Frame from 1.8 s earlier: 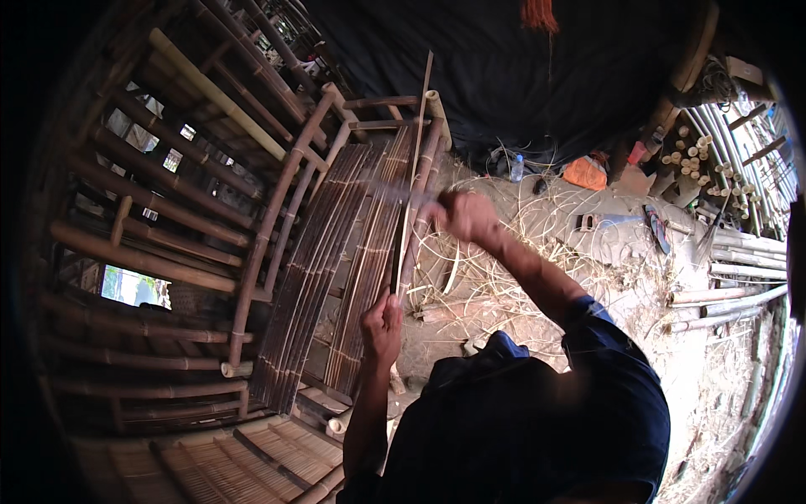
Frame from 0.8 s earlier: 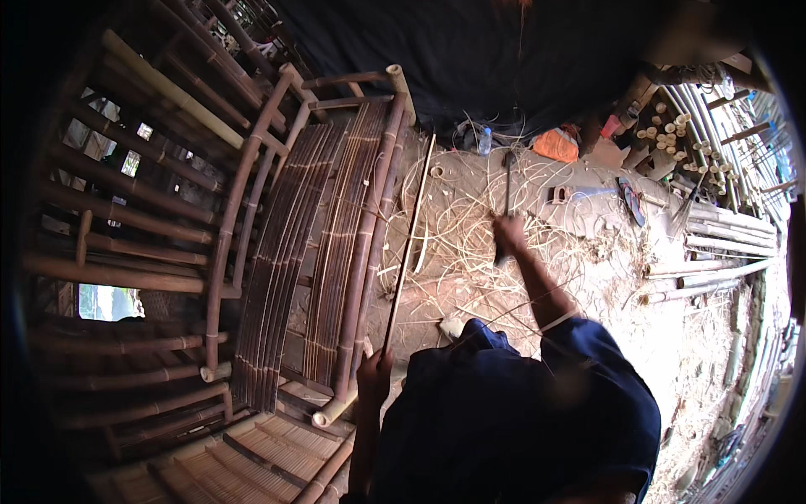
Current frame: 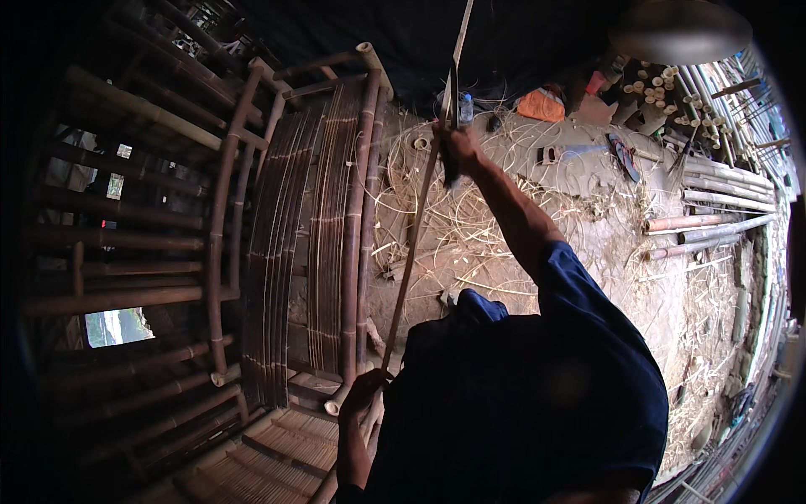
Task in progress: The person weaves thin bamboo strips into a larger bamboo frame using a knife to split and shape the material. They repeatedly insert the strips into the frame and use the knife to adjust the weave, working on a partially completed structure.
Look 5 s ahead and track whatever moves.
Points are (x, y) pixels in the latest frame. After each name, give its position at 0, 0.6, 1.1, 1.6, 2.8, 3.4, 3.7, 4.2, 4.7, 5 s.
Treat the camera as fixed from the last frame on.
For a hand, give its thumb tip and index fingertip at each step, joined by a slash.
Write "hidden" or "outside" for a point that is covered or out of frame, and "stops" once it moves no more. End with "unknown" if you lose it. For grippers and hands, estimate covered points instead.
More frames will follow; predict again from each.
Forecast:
knife with dark handle: (453, 107) (384, 278) (387, 234) (493, 120) (421, 92) (456, 103) (389, 195) (421, 103) (401, 207) (419, 147)
long thin bamboo strip: (419, 220) (392, 218) (394, 208) (435, 218) (393, 192) (385, 206) (395, 189) (411, 190) (403, 191) (401, 194)
left hand: (379, 374)/(384, 381) (384, 296)/(382, 297) (373, 334)/(373, 337) (369, 409)/(368, 408) (381, 302)/(387, 290) (373, 314)/(389, 316) (374, 279)/(390, 288) (391, 322)/(392, 324) (400, 286)/(397, 277) (389, 342)/(384, 323)
right hand: (438, 126)/(438, 142) (409, 267)/(433, 249) (414, 224)/(429, 208) (480, 103)/(485, 125) (428, 107)/(460, 115) (451, 117)/(462, 126) (389, 229)/(393, 239) (424, 125)/(451, 135) (415, 226)/(431, 219) (429, 170)/(448, 169)

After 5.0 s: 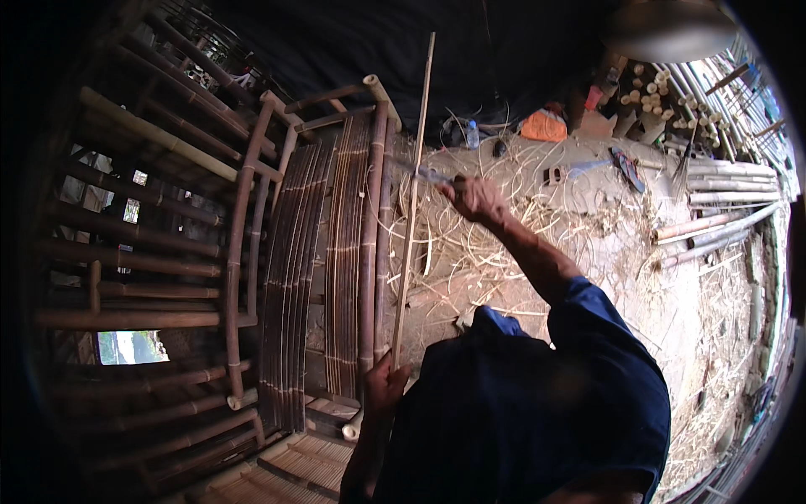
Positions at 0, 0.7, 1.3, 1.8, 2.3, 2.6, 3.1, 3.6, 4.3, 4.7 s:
knife with dark handle: (426, 175) (475, 107) (345, 247) (347, 250) (427, 100) (394, 287) (376, 242) (397, 174) (268, 244) (303, 177)
long thin bamboo strip: (411, 220) (441, 227) (347, 207) (352, 253) (402, 291) (382, 292) (373, 276) (320, 258) (221, 318) (261, 238)
left hand: (404, 361)/(399, 343) (391, 411)/(383, 398) (360, 271)/(371, 263) (372, 351)/(378, 340) (393, 383)/(393, 376) (401, 372)/(397, 367) (394, 382)/(394, 381) (334, 347)/(334, 346) (125, 417)/(120, 405) (235, 307)/(239, 305)
right hand: (436, 197)/(454, 195) (462, 125)/(459, 139) (371, 246)/(390, 222) (376, 236)/(401, 220) (439, 121)/(462, 132) (408, 276)/(427, 258) (393, 255)/(409, 236) (393, 175)/(403, 184) (281, 262)/(293, 266) (295, 194)/(296, 198)

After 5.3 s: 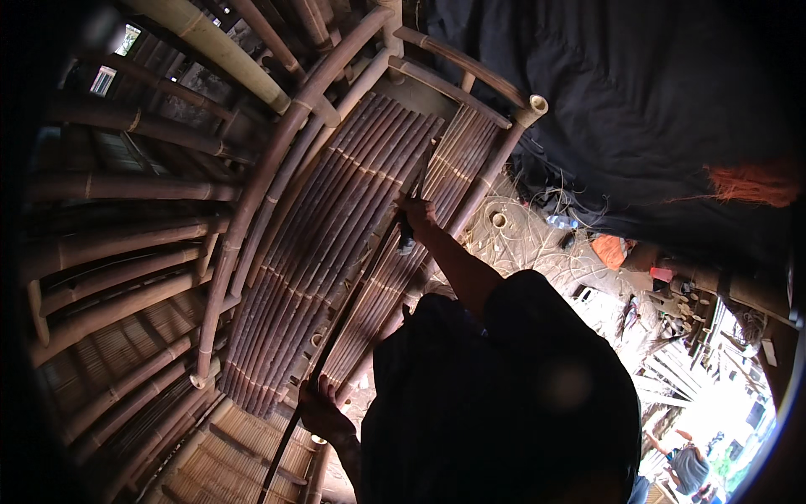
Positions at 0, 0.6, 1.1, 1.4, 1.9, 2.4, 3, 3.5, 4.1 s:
knife with dark handle: (414, 189) (337, 264) (348, 273) (346, 272) (350, 271) (401, 286) (460, 301) (451, 291) (462, 298)
long thin bamboo strip: (346, 309) (319, 371) (339, 350) (338, 333) (341, 325) (336, 330) (347, 315) (363, 312) (380, 322)
left hand: (302, 391)/(306, 378) (333, 348)/(337, 338) (312, 383)/(314, 376) (316, 355)/(320, 350) (316, 347)/(322, 345) (323, 341)/(321, 342) (345, 326)/(330, 323) (327, 362)/(317, 358) (345, 419)/(341, 428)
right hand: (399, 201)/(399, 205) (357, 279)/(360, 269) (365, 286)/(366, 272) (359, 284)/(363, 269) (357, 284)/(362, 268) (373, 297)/(378, 288) (472, 319)/(478, 315) (458, 313)/(466, 313) (446, 310)/(450, 320)

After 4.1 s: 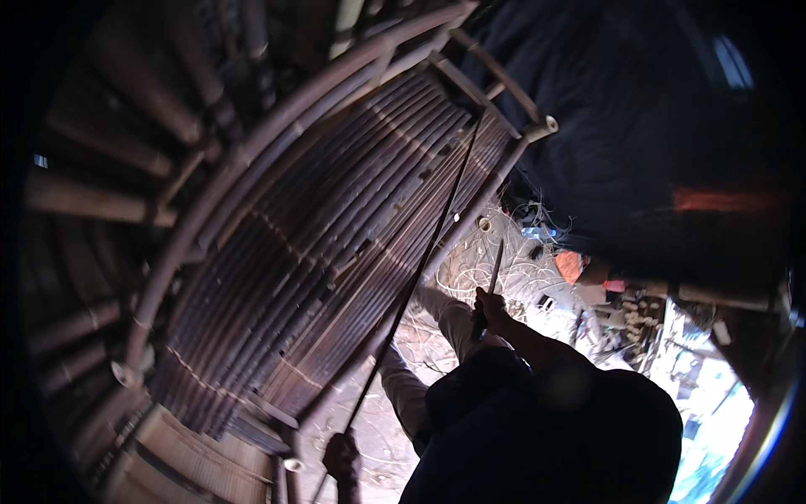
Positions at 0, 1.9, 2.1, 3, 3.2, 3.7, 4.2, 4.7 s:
knife with dark handle: (495, 273) (474, 368) (483, 357) (465, 378) (492, 350) (498, 318) (522, 324) (525, 273)
long thin bamboo strip: (409, 296) (539, 332) (543, 328) (527, 329) (516, 325) (520, 310) (526, 318) (511, 320)
left hand: (350, 430)/(344, 444) (500, 401)/(495, 400) (503, 398)/(497, 397) (490, 415)/(482, 410) (477, 415)/(472, 411) (472, 424)/(469, 421) (476, 416)/(475, 416) (476, 422)/(472, 423)
right hand: (477, 287)/(479, 298) (499, 371)/(503, 365) (508, 360)/(510, 351) (505, 356)/(509, 354) (520, 353)/(520, 353) (520, 331)/(522, 328) (513, 353)/(524, 327) (523, 278)/(515, 281)

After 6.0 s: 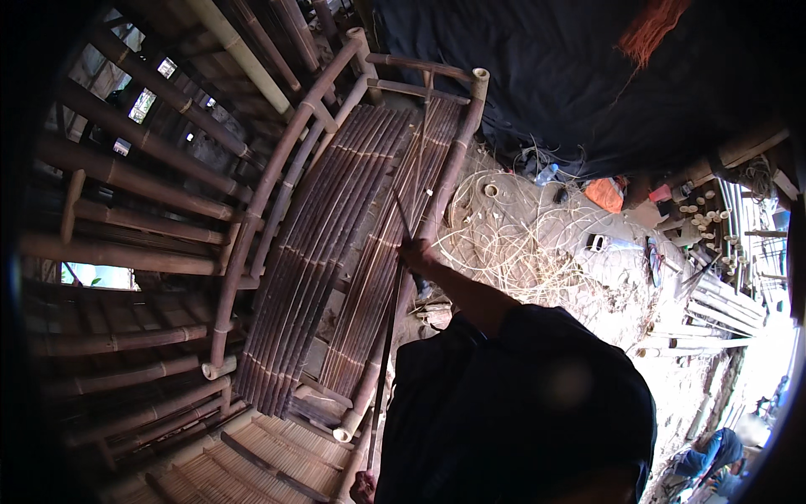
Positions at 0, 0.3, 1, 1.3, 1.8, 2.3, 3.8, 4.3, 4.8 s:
knife with dark handle: (404, 220) (409, 224) (415, 214) (378, 211) (360, 255) (362, 257) (491, 329) (554, 371) (544, 396)
long thin bamboo strip: (395, 290) (399, 293) (407, 281) (372, 304) (351, 317) (352, 317) hidden hidden hidden
long flat bamboo strip: hidden hidden hidden hidden hidden hidden (282, 311) (365, 426) outside
left hand: (362, 482)/(362, 471) (380, 472)/(381, 472) (375, 481)/(374, 489) (340, 420)/(344, 436) (334, 360)/(330, 369) (340, 343)/(334, 351) (134, 446)/(142, 424) unknown
right hand: (396, 248)/(400, 255) (400, 249)/(404, 256) (406, 236)/(408, 245) (394, 236)/(396, 219) (377, 256)/(373, 246) (375, 255)/(368, 246) (499, 352)/(507, 344) (545, 391)/(549, 392) (538, 426)/(544, 417)

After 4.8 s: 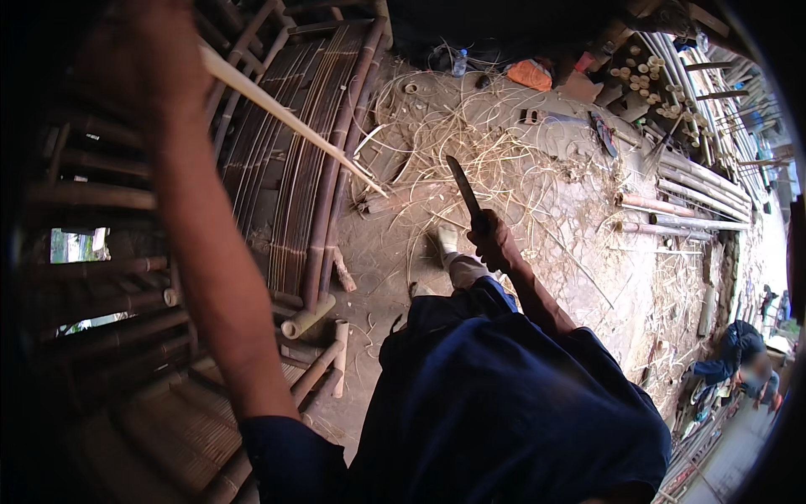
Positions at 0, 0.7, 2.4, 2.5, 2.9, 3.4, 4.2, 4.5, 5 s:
knife with dark handle: (466, 193) (385, 172) (377, 207) (375, 208) (458, 161) (534, 195) (470, 77) (440, 25) (443, 55)
long flat bamboo strip: (271, 107) (240, 69) hidden hidden (376, 221) (260, 40) outside outside (355, 133)
left hand: outside/(198, 11) (246, 17)/(259, 59) unknown
right hand: (473, 234)/(480, 226) (405, 199)/(403, 183) (396, 216)/(399, 212) (395, 217)/(396, 211) (474, 171)/(476, 170) (537, 210)/(541, 215) (502, 128)/(500, 108) (499, 126)/(500, 68) (487, 143)/(486, 94)

